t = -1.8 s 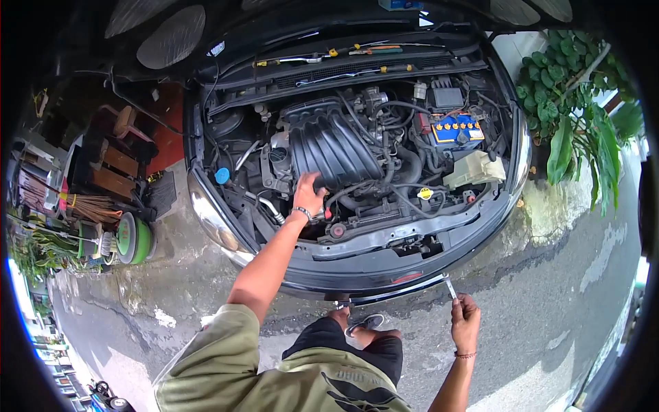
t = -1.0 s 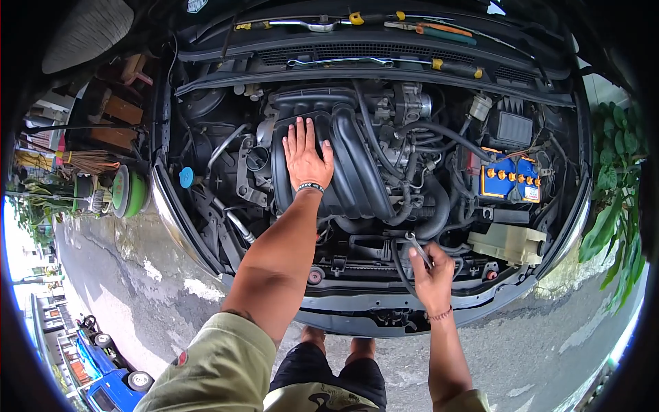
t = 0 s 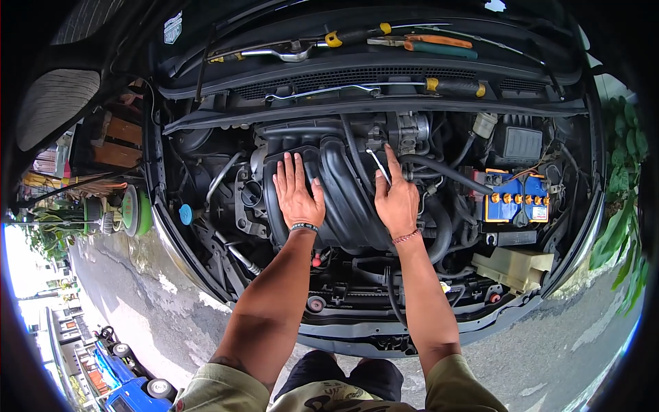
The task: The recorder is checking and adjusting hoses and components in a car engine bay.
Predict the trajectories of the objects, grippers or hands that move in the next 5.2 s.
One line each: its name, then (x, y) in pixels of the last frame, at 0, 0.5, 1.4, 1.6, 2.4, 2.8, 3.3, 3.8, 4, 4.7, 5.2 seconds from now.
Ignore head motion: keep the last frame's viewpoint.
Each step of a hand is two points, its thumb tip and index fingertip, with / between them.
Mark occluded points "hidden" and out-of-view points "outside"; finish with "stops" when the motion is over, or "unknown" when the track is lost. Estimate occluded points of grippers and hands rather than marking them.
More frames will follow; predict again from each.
small silver combination wrench: (380, 168) (380, 170) (386, 169) (411, 147) (380, 66) (400, 34) (347, 55) (324, 94) (324, 98) (332, 94) (332, 94)
dark T-handle socket wrench: (247, 47) (247, 47) (247, 47) (247, 47) (247, 47) (247, 47) (247, 47) (247, 47) (247, 47) (247, 47) (222, 48)
right hand: (381, 171)/(392, 146) (381, 177)/(385, 148) (375, 175)/(380, 157) (415, 162)/(414, 147) (388, 66)/(388, 54) (420, 39)/(414, 27) (363, 58)/(355, 46) (336, 94)/(334, 86) (334, 95)/(336, 87) (405, 23)/(407, 22) (236, 46)/(232, 40)

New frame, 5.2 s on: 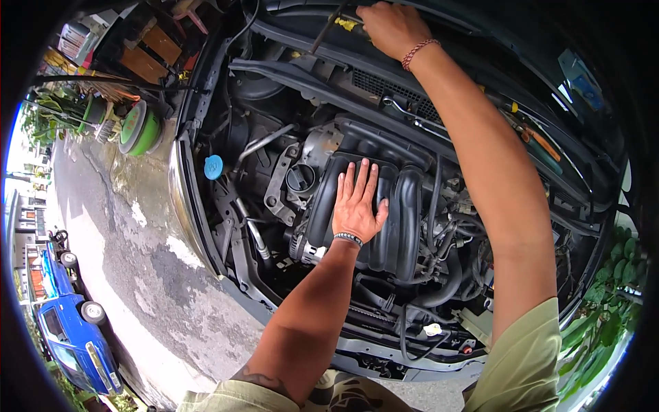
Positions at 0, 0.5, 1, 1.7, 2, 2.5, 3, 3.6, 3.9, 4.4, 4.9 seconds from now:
dark T-handle socket wrench: (356, 19) (322, 29) (244, 65) (392, 342) (433, 316) (446, 229) (447, 222) (444, 223) (445, 224) (452, 225) (453, 236)
left hand: (381, 200)/(375, 165) (386, 200)/(380, 165) (379, 197)/(372, 165) (399, 302)/(416, 309) (447, 269)/(452, 275) (453, 197)/(455, 209) (488, 283)/(468, 272) (470, 305)/(451, 282) (470, 300)/(458, 281) (476, 274)/(451, 267) (447, 235)/(440, 251)
right hand: (372, 26)/(370, 18) outside (295, 51)/(278, 36) (382, 362)/(390, 365) (421, 398)/(427, 335) (441, 253)/(428, 249) (435, 249)/(433, 235) (443, 247)/(435, 230) (439, 248)/(433, 231) (433, 255)/(434, 246) (412, 277)/(455, 260)

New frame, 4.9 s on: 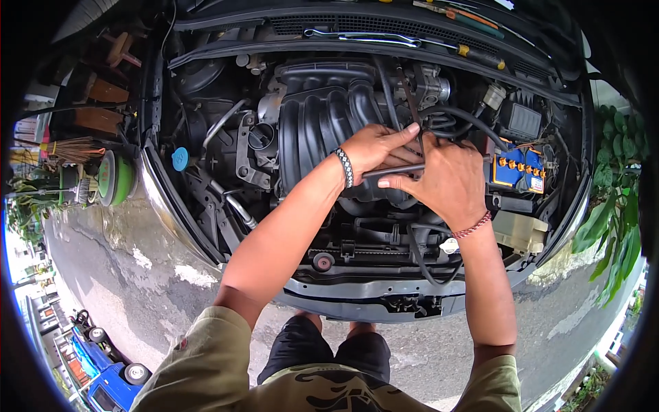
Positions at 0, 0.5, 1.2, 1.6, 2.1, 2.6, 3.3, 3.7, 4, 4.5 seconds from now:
dark T-handle socket wrench: (417, 124) (416, 124) (415, 123) (419, 125) (408, 129) (413, 126) (414, 158) (413, 214) (409, 176) (404, 156)
left hand: (410, 124)/(414, 149) (419, 120)/(421, 133) (417, 117)/(423, 128) (419, 115)/(425, 126) (416, 113)/(419, 121) (416, 112)/(419, 123) (409, 137)/(418, 144) (417, 205)/(423, 207) (406, 160)/(414, 167) (399, 138)/(406, 149)
right hand: (391, 176)/(430, 146) (435, 167)/(460, 139) (407, 193)/(428, 172) (398, 189)/(414, 171) (395, 183)/(400, 159) (454, 170)/(446, 147) (422, 226)/(429, 201) (423, 246)/(407, 228) (408, 193)/(399, 189) (405, 165)/(393, 170)

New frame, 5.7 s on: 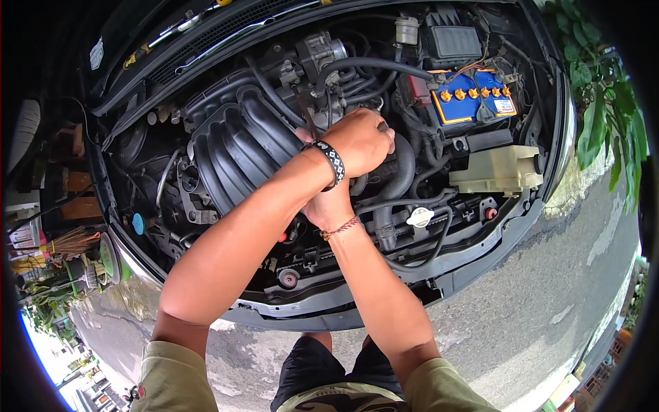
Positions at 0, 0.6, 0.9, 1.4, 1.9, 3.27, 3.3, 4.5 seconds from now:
dark T-handle socket wrench: (312, 126) (311, 144) (321, 143) (334, 136) (327, 148) (335, 142) (339, 141) (330, 139)
left hand: (395, 127)/(373, 147) (394, 158)/(364, 161) (393, 159)/(385, 161) (226, 177)/(277, 153) (329, 128)/(336, 142) (340, 112)/(354, 130) (342, 112)/(355, 129) (330, 111)/(344, 122)
right hand: (317, 143)/(301, 132) (313, 165)/(307, 152) (317, 161)/(309, 154) (356, 148)/(346, 129) (347, 183)/(370, 121) (317, 217)/(334, 189) (327, 204)/(346, 177) (327, 179)/(340, 136)

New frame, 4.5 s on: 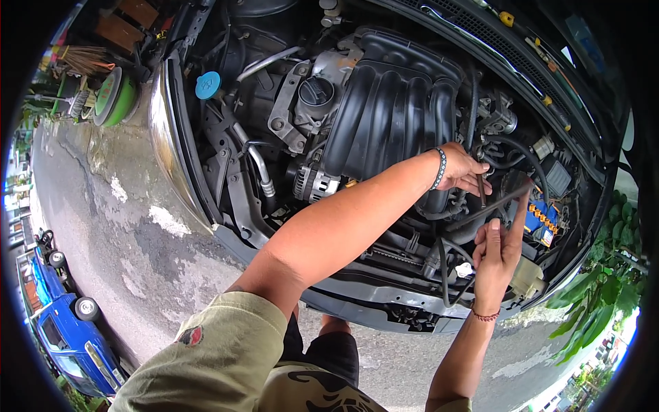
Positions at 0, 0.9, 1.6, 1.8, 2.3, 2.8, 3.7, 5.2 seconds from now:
dark T-handle socket wrench: (481, 185) (478, 179) (485, 183) (486, 183) (486, 185) (479, 179) (418, 223) (486, 160)
left hand: (487, 163)/(482, 174) (487, 158)/(483, 169) (494, 162)/(490, 175) (495, 165)/(492, 177) (495, 166)/(490, 178) (492, 164)/(486, 177) (426, 246)/(428, 253) (501, 147)/(485, 165)
right hand: (482, 221)/(499, 196) (457, 231)/(471, 206) (480, 219)/(485, 205) (457, 228)/(470, 200) (468, 223)/(490, 202) (464, 223)/(478, 190) (503, 179)/(502, 174) (509, 178)/(485, 173)

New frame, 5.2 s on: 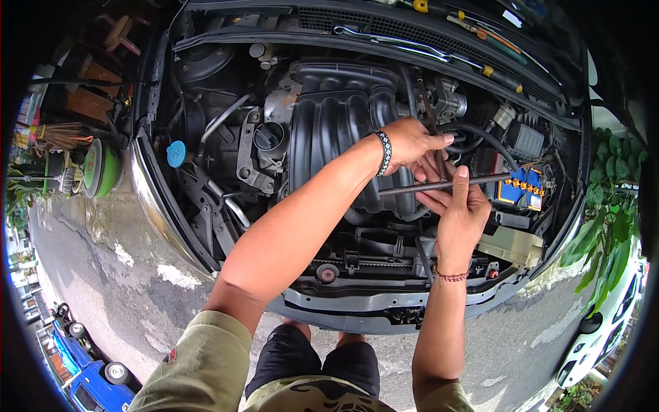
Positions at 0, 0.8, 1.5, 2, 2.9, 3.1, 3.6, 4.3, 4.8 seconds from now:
dark T-handle socket wrench: (439, 154) (447, 124) (449, 161) (441, 152) (444, 145) (435, 146) (442, 147) (440, 145) (452, 146)
left hand: (452, 137)/(443, 159) (278, 178)/(287, 178) (172, 117)/(177, 98) (159, 130)/(163, 110) stops
right hand: (464, 167)/(441, 167) (448, 134)/(440, 145) (450, 150)/(443, 157) (441, 159)/(438, 167) (438, 143)/(441, 156) (434, 146)/(439, 159) (435, 142)/(439, 153) (431, 131)/(440, 142) (445, 132)/(442, 143)

